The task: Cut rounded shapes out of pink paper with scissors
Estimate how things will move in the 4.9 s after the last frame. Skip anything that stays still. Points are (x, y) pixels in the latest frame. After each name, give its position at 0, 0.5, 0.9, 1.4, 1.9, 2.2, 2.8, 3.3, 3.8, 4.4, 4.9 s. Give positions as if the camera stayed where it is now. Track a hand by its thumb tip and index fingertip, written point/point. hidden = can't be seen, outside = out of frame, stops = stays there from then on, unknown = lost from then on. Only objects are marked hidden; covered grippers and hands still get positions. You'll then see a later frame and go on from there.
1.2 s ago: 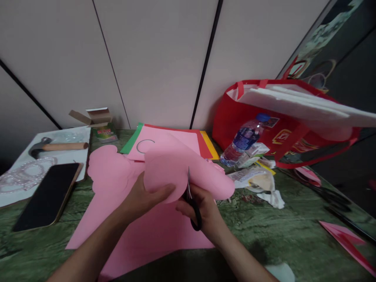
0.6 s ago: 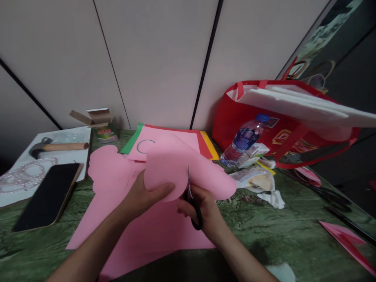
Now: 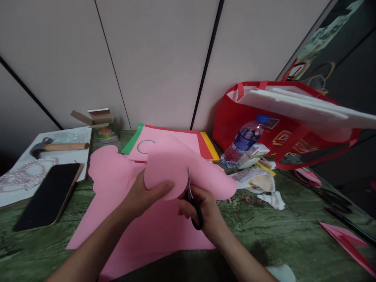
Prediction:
left hand: (173, 183)/(172, 177) (171, 180)/(171, 175) (171, 178)/(170, 174) (170, 174)/(169, 174) (177, 180)/(173, 173) (178, 181)/(173, 172) (177, 182)/(172, 171) (176, 181)/(172, 170) (175, 180)/(170, 167) (173, 179)/(169, 166) (172, 178)/(166, 164)
right hand: (178, 201)/(181, 203) (177, 202)/(181, 205) (177, 202)/(181, 206) (175, 200)/(183, 205) (174, 205)/(183, 202) (176, 206)/(184, 201) (174, 209)/(186, 203) (174, 207)/(183, 204) (176, 204)/(182, 204) stops

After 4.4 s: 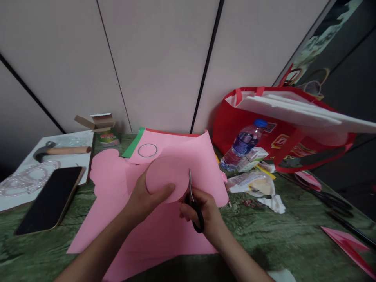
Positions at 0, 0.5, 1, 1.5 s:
left hand: (174, 182)/(169, 170) (173, 181)/(167, 168) (169, 180)/(163, 164) (169, 179)/(164, 166)

